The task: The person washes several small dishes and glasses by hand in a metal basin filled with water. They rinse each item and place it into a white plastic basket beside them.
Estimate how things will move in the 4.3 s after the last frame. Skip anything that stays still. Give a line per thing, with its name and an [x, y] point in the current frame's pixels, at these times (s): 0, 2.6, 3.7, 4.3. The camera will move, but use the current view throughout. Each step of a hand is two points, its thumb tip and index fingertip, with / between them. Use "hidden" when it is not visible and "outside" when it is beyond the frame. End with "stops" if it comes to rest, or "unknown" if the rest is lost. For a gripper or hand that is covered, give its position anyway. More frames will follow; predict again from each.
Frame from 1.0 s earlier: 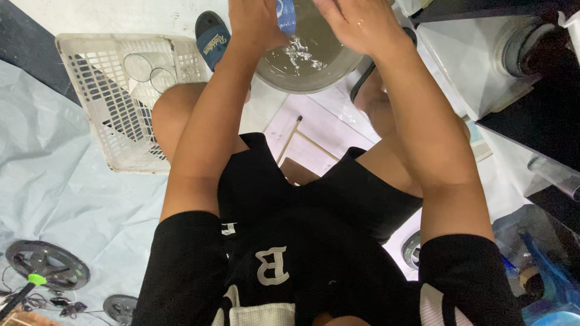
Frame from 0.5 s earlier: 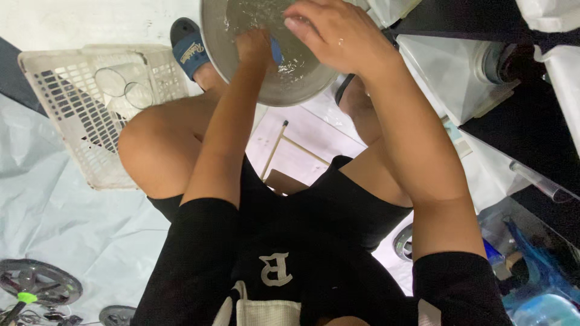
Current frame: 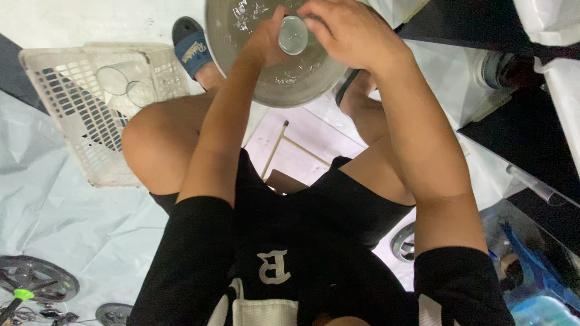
small blue cup with white inside: [292, 35] [287, 11] [285, 20] [277, 41]
left hand: [298, 58]/[291, 14] [280, 37]/outside [277, 41]/[273, 6] [281, 61]/[252, 34]
right hand: [311, 26]/[304, 13] [299, 50]/[276, 37] [311, 45]/[288, 31] [311, 43]/[299, 16]

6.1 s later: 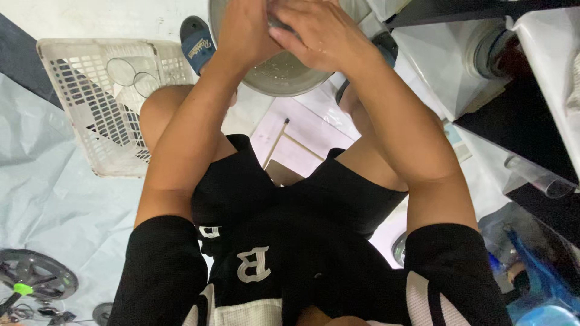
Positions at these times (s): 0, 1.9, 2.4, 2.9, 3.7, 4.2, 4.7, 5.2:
small blue cup with white inside: [274, 18] [288, 22] [282, 26] [278, 29] [270, 46] [282, 42] [285, 26] [291, 2]
left hand: [288, 32]/outside [288, 39]/[275, 14] unknown
right hand: [277, 34]/[278, 18] [275, 53]/[291, 32] [284, 42]/[290, 40] [301, 20]/[301, 17] [291, 38]/[292, 18] [300, 46]/[298, 23] [310, 13]/outside [288, 65]/[279, 32]

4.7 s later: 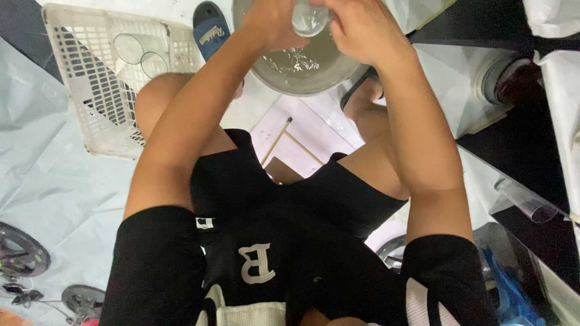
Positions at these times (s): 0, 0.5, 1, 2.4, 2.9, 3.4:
small blue cup with white inside: [303, 29] [316, 7] [318, 14] [298, 21] [295, 29] [292, 34]
right hand: [335, 21]/[317, 2] [305, 68]/[300, 34] [319, 54]/[305, 36] [316, 39]/[299, 17] unknown

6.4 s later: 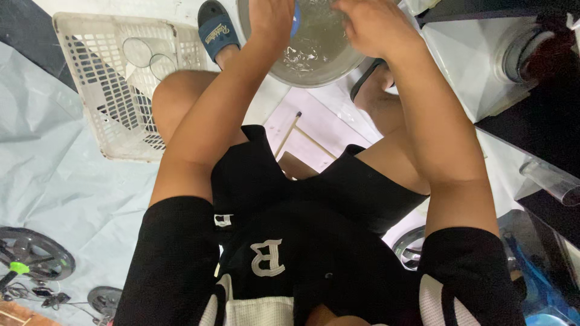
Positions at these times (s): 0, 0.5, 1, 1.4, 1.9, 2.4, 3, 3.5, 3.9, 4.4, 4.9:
small blue cup with white inside: [295, 18] [205, 51] [115, 83] [156, 91] [158, 91] [132, 114] [164, 121] [167, 131] stops
left hand: [287, 37]/[284, 10] [279, 37]/[266, 21] [148, 80]/[112, 72] [183, 92]/[147, 76] [185, 91]/[148, 75] [159, 107]/[121, 106] [183, 125]/[153, 115] [128, 93]/[108, 87] outside [318, 29]/outside [305, 18]/outside
right hand: [348, 22]/[338, 4] [327, 28]/outside [290, 22]/outside [265, 43]/[247, 6] [264, 57]/[246, 21] [179, 27]/outside [120, 176]/[85, 175] [115, 149]/[85, 146] [254, 41]/outside outside outside

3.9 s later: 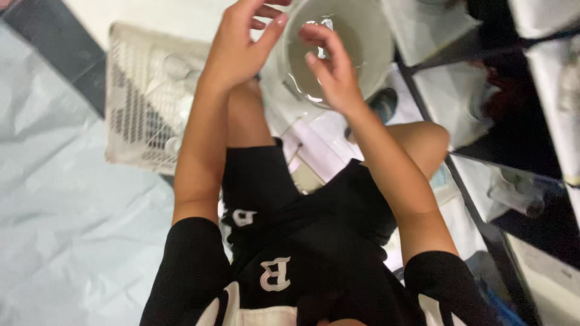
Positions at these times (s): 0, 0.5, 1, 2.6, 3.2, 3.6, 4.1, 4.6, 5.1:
white bowl with blue pattern: hidden hidden [389, 38] [323, 64] [323, 67] [319, 70] [330, 64] [320, 68] [324, 63]
left hand: [281, 20]/[281, 0] [338, 68]/[345, 47] [327, 62]/[330, 40] [313, 42]/[306, 30] [307, 46]/[308, 49] [302, 42]/[309, 50] [300, 39]/[312, 45] [302, 42]/[315, 49] [296, 37]/[304, 40]
right hand: [309, 59]/[307, 30] [416, 6]/[397, 9] [408, 22]/[391, 27] [336, 65]/[330, 67] [346, 59]/[359, 46] [327, 67]/[339, 44] [311, 75]/[310, 50] [322, 75]/[331, 49] [313, 78]/[310, 57]

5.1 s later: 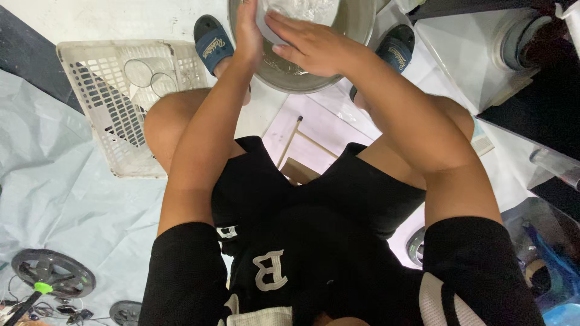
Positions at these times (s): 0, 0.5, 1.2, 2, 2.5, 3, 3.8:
white bowl with blue pattern: [299, 13] [297, 6] outside [286, 11] [282, 5] [316, 3] [307, 16]
right hand: [278, 49]/[270, 16] [315, 34]/[309, 22] [326, 30]/[321, 0] [334, 10]/outside [306, 5]/outside [288, 39]/outside [271, 44]/[264, 0]

